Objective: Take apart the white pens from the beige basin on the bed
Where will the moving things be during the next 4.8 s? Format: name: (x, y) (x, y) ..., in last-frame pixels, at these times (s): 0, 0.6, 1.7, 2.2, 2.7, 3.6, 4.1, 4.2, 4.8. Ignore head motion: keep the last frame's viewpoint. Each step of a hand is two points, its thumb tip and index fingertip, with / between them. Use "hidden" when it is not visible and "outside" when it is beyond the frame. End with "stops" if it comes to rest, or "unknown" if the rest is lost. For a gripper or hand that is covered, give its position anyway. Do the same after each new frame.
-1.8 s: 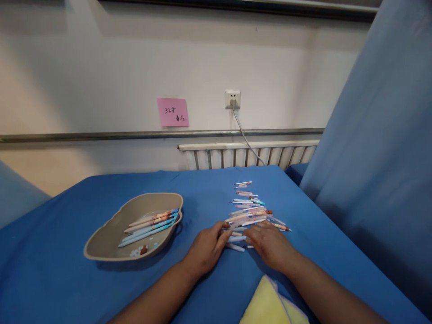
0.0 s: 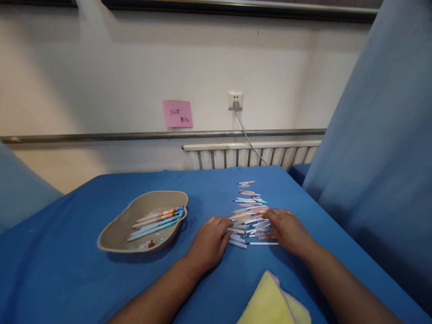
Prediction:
light blue pen: (153, 230) (165, 232) (241, 238) (241, 235) (233, 232) (237, 250) (232, 270) stops
light blue pen with turquoise top: (155, 226) (155, 226) (155, 226) (155, 226) (155, 226) (155, 226) (155, 226) (155, 232) (154, 209)
left hand: (231, 234)/(236, 229) (147, 247)/(149, 245) (238, 241)/(238, 243) (235, 233)/(237, 238) (224, 226)/(230, 223) (231, 247)/(236, 233) (176, 223)/(177, 222) (157, 232)/(155, 232) (155, 224)/(150, 229)
right hand: (274, 224)/(262, 220) (261, 238)/(251, 240) (252, 239)/(249, 241) (252, 236)/(250, 237) (257, 231)/(255, 232) (277, 233)/(267, 229) (255, 246)/(255, 253) (254, 247)/(254, 254) (253, 245)/(249, 249)

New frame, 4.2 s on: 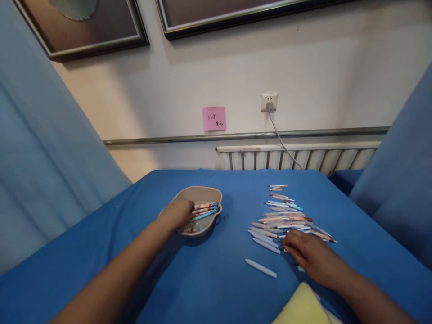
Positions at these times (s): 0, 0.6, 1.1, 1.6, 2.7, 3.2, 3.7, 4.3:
light blue pen with turquoise top: (203, 215) (203, 196) (281, 234) (273, 241) (271, 237) (270, 235) (264, 237) (266, 247)
left hand: (198, 217)/(195, 217) (197, 210)/(193, 213) (271, 242)/(270, 242) (271, 245)/(265, 253) (263, 233)/(262, 229) (258, 232)/(261, 235) (261, 240)/(261, 236) (264, 250)/(265, 239)
right hand: (288, 247)/(287, 254) (286, 245)/(282, 248) (281, 241)/(276, 236) (280, 247)/(281, 251) (285, 242)/(285, 246) (295, 238)/(297, 242) (305, 248)/(300, 239) (310, 256)/(303, 242)

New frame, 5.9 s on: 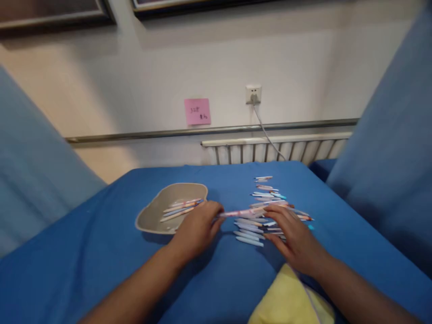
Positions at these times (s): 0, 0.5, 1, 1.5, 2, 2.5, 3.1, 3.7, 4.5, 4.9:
white pen with pink print: (236, 213) (260, 230) (260, 235) (259, 236) (257, 237) (257, 235) (260, 235) (257, 226) (258, 233) (258, 241)
left hand: (224, 216)/(224, 216) (259, 235)/(255, 237) (262, 233)/(257, 253) (260, 229)/(259, 247) (257, 225)/(255, 249) (256, 228)/(257, 233) (258, 243)/(263, 228) (249, 227)/(254, 220) (255, 239)/(259, 228) (258, 249)/(261, 235)
right hand: (270, 235)/(263, 220) (269, 233)/(269, 237) (271, 237)/(270, 240) (267, 236)/(268, 238) (268, 235)/(269, 237) (267, 235)/(268, 235) (267, 235)/(268, 239) (280, 231)/(280, 234) (290, 229)/(285, 227) (279, 228)/(275, 229)

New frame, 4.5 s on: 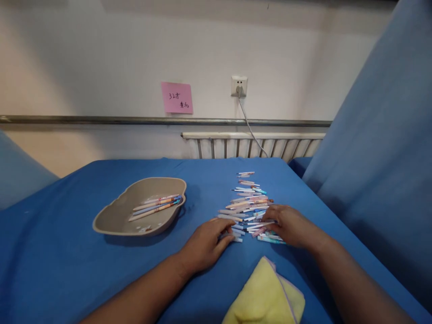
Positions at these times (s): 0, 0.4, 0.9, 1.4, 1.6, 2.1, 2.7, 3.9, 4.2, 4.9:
peach pen with teal top: hidden hidden hidden (160, 212) (152, 203) (239, 224) (235, 231) (229, 231) (226, 218) (228, 242)
left hand: (232, 238)/(237, 227) (235, 248)/(239, 234) (192, 217)/(194, 212) (142, 229)/(142, 227) (141, 215)/(136, 217) (233, 228)/(232, 229) (233, 231)/(231, 234) (222, 222)/(226, 227) (218, 218)/(219, 220) (229, 245)/(229, 238)
right hand: (267, 226)/(263, 225) (257, 226)/(252, 227) (245, 243)/(240, 246) (245, 245)/(240, 250) (245, 243)/(240, 249) (246, 226)/(239, 214) (244, 233)/(242, 235) (246, 230)/(245, 232) (256, 224)/(255, 225) (269, 229)/(265, 226)

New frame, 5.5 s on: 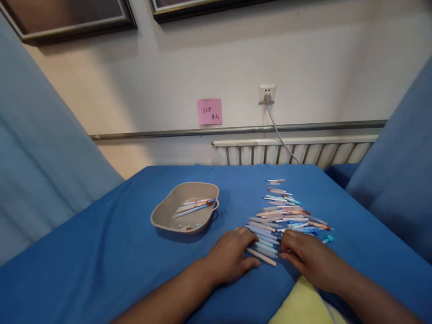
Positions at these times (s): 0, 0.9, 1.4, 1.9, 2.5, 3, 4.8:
peach pen with orange print and blue top: (195, 207) (198, 211) (225, 200) (274, 234) (269, 238) (272, 243) (268, 244)
left hand: (258, 262)/(257, 243) (189, 215)/(188, 213) (217, 206)/(215, 207) (266, 239)/(264, 238) (262, 242)/(263, 242) (260, 240)/(260, 242) (246, 170)/(223, 141)
right hand: (285, 254)/(286, 258) (283, 256)/(283, 263) (283, 245)/(279, 246) (279, 237)/(279, 240) (277, 242)/(280, 246) (278, 242)/(281, 247) (321, 176)/(340, 140)

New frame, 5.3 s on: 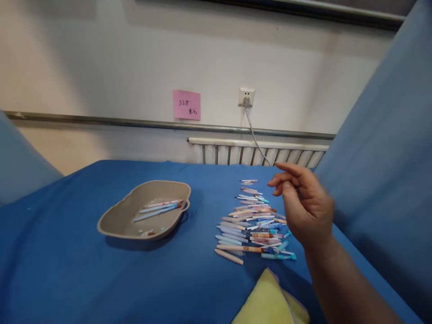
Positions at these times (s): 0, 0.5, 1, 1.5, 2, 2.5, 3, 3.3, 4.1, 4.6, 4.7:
peach pen with teal top: (229, 257) (229, 257) (229, 257) (233, 240) (232, 238) (229, 228) (233, 243) (225, 230) (235, 252) (230, 244) (230, 244)
peach pen with orange print and blue top: (236, 248) (236, 248) (236, 246) (243, 263) (240, 269) stops
right hand: (287, 184)/(279, 165) (261, 223)/(250, 215) (245, 247)/(243, 250) (248, 241)/(248, 245) (252, 239)/(250, 243) (256, 239)/(253, 233) (247, 244)/(247, 248) (261, 237)/(263, 241) (258, 240)/(256, 241) (256, 241)/(253, 245) (255, 242)/(252, 246)

